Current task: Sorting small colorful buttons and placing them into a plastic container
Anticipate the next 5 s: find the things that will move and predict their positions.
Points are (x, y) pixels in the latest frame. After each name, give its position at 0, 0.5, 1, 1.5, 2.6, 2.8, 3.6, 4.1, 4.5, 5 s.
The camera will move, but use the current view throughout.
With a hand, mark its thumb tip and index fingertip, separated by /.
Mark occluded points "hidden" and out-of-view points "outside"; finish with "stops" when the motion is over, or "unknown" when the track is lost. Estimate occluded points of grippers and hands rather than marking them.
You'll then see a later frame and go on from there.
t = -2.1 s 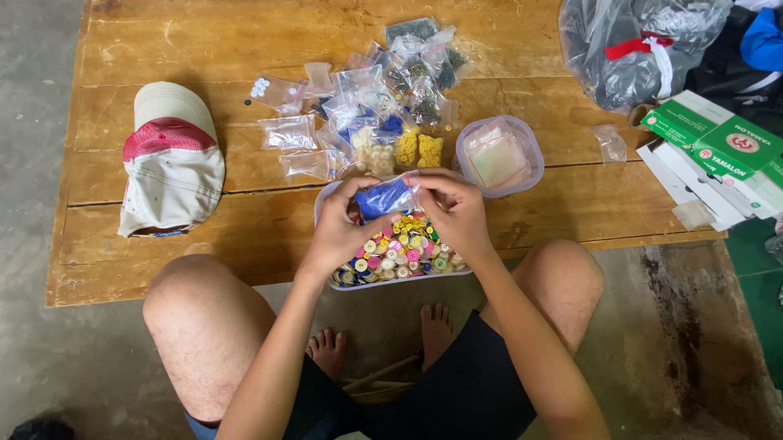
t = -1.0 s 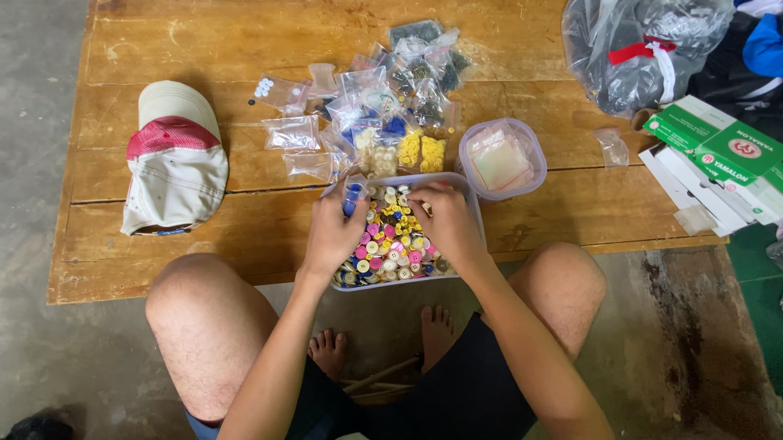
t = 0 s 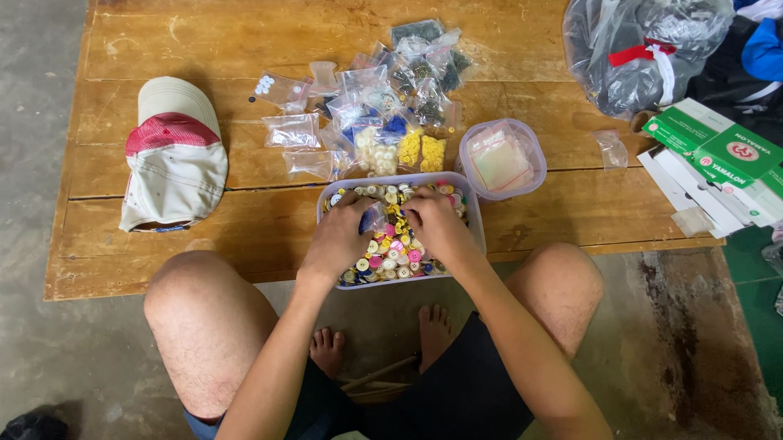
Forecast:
small zip bag of blue buttons: (372, 219) (363, 204) (352, 200) (363, 210) (364, 208) (364, 210) (368, 210) (373, 210) (369, 210) (364, 204)
left hand: (371, 232)/(375, 204) (371, 220)/(372, 205) (352, 213)/(356, 186) (365, 228)/(371, 212) (369, 215)/(378, 204) (372, 215)/(380, 204) (381, 209)/(386, 197) (378, 213)/(388, 199) (383, 208)/(389, 198) (386, 200)/(386, 199)
right hand: (406, 212)/(401, 211) (405, 215)/(400, 211) (404, 214)/(384, 197) (412, 223)/(397, 216) (409, 198)/(404, 194) (408, 201)/(401, 198) (398, 211)/(393, 204) stops

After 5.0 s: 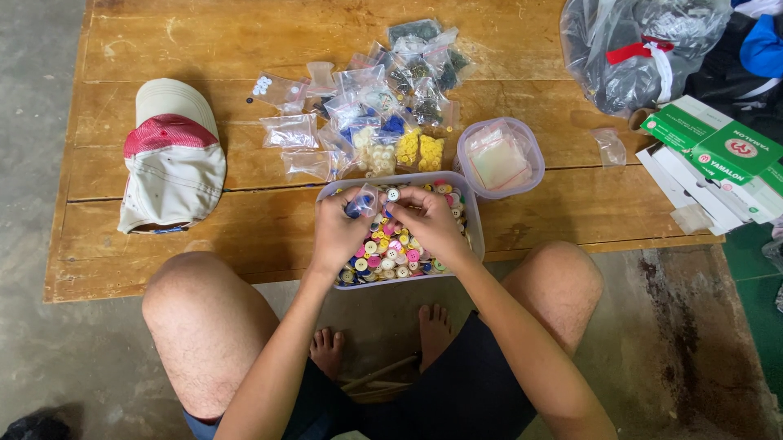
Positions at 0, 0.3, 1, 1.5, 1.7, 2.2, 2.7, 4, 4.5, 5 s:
small zip bag of blue buttons: (361, 204) (359, 204) (358, 204) (364, 210) (376, 215) (374, 219) (345, 209) (334, 199) (339, 200) (351, 200)
blue button: (387, 213) (386, 205) (385, 204) (407, 188) (398, 203) hidden hidden hidden hidden hidden
blue button: hidden hidden hidden hidden hidden hidden hidden hidden (365, 256) (388, 205)
left hand: (383, 200)/(383, 198) (387, 202)/(384, 193) (387, 198)/(385, 197) (387, 211)/(382, 203) (387, 225)/(382, 214) (395, 227)/(387, 215) (341, 168)/(362, 182) (324, 169)/(334, 170) (327, 166)/(340, 170) (375, 201)/(365, 183)
right hand: (389, 207)/(387, 199) (390, 213)/(387, 203) (385, 218)/(380, 212) (404, 198)/(403, 190) (398, 208)/(395, 199) (390, 214)/(375, 205) (391, 220)/(386, 219) (372, 229)/(361, 222) (367, 261)/(360, 252) (389, 214)/(384, 198)

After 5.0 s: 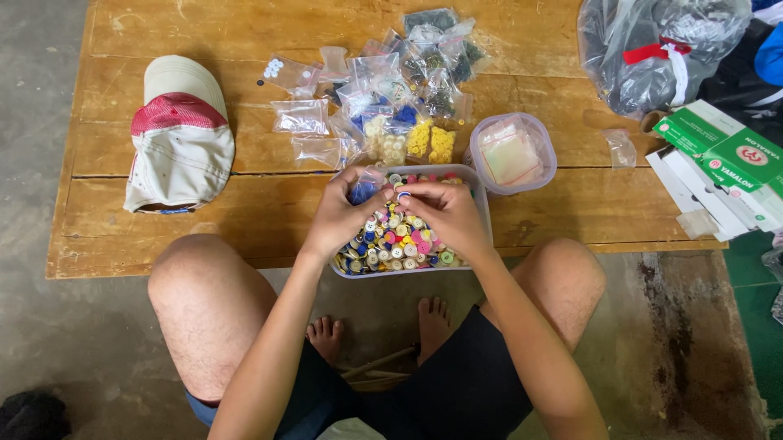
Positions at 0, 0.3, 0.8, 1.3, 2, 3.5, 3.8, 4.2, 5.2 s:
small zip bag of blue buttons: (365, 188) (370, 189) (384, 207) (390, 213) (366, 181) (381, 206) (381, 203) (366, 193) (365, 194)
left hand: (389, 191)/(379, 172) (392, 190)/(384, 173) (404, 219)/(404, 189) (407, 226)/(411, 197) (389, 178)/(385, 168) (387, 218)/(388, 209) (388, 210)/(390, 209) (397, 190)/(394, 187) (401, 199)/(396, 188)
right hand: (403, 204)/(399, 188) (401, 206)/(401, 190) (402, 207)/(408, 189) (407, 207)/(414, 199) (431, 198)/(434, 182) (424, 207)/(422, 203) (429, 200)/(426, 197) (418, 210)/(411, 204) (403, 207)/(402, 196)

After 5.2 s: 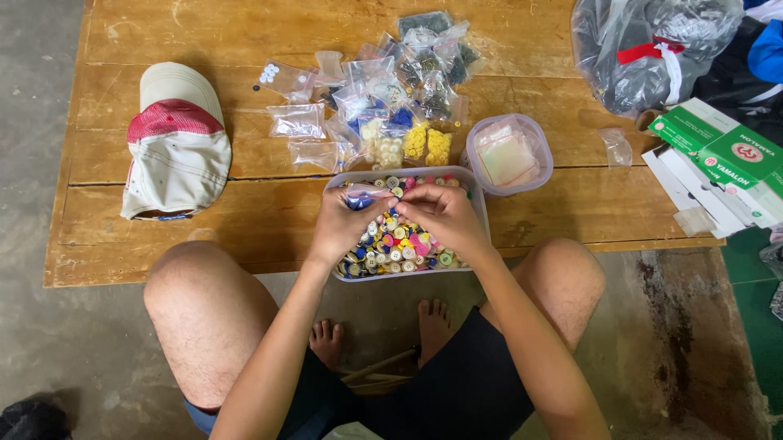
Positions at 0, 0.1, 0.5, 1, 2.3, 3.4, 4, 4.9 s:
small zip bag of blue buttons: (361, 198) (363, 198) (385, 208) (383, 215) (353, 197) (335, 178) (347, 181) (354, 184)
left hand: (397, 202)/(393, 192) (398, 201)/(395, 191) (402, 221)/(400, 202) (401, 222)/(396, 204) (335, 179)/(356, 161) (302, 147)/(332, 145) (315, 156)/(344, 144) (333, 159)/(352, 150)
right hand: (399, 211)/(398, 199) (400, 208)/(399, 197) (409, 196)/(407, 184) (402, 215)/(386, 189) (373, 242)/(370, 235) (359, 234)/(354, 231) (345, 248)/(340, 235) (344, 251)/(338, 246)

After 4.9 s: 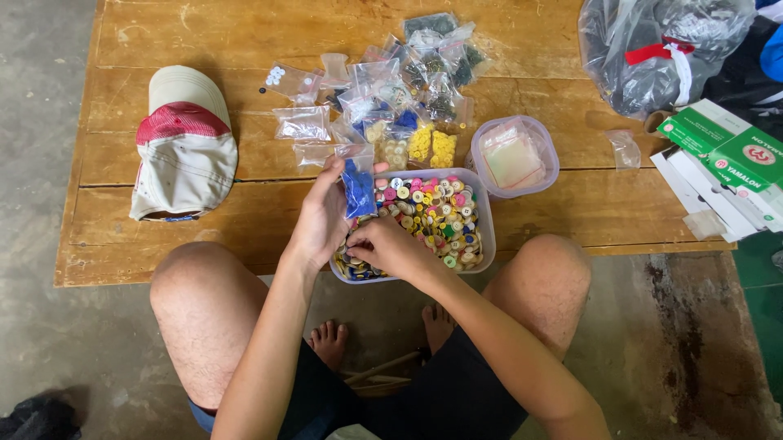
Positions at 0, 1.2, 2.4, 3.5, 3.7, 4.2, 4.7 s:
small zip bag of blue buttons: (357, 186) (385, 200) (395, 203) (375, 153) stops
empty clear zip bag: (314, 155) (314, 155) (314, 155) (314, 155) (314, 155) (323, 151) (386, 211)
left hand: (336, 162)/(356, 152) (404, 213)/(404, 171) (399, 189)/(400, 182) (405, 224)/(408, 202) (404, 220)/(406, 218) (392, 244)/(386, 245) (387, 205)/(389, 206)
right hand: (347, 253)/(342, 247) (410, 185)/(397, 179) (418, 196)/(413, 187) (476, 152)/(487, 142) (413, 162)/(407, 154) (338, 156)/(332, 159) (406, 208)/(407, 175)

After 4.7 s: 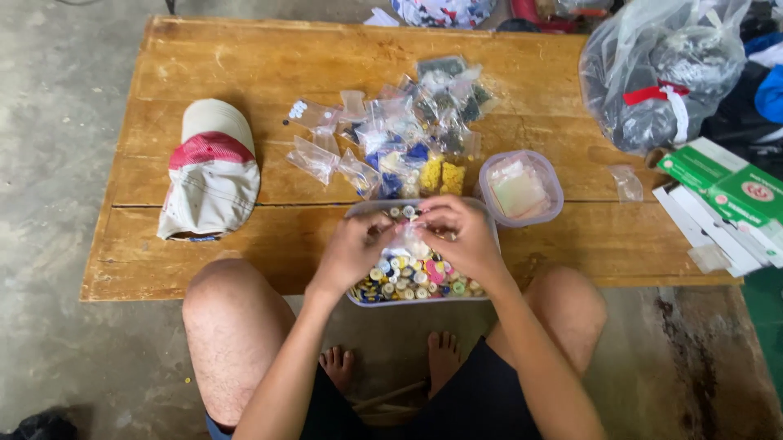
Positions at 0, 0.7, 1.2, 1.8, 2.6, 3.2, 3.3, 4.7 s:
empty clear zip bag: (404, 235) (399, 214) (402, 211) (391, 252) (398, 235) (371, 227) (369, 222) (376, 220)
left hand: (400, 230)/(402, 231) (388, 225)/(383, 208) (372, 209)/(374, 200) (389, 209)/(400, 221) (402, 224)/(408, 223) (386, 217)/(391, 220) (387, 211)/(389, 210) (395, 220)/(395, 206)
right hand: (417, 233)/(420, 203) (427, 214)/(427, 209) (419, 224)/(418, 216) (412, 238)/(408, 225) (412, 243)/(402, 232) (418, 230)/(413, 210) (401, 251)/(393, 239) (404, 231)/(400, 214)

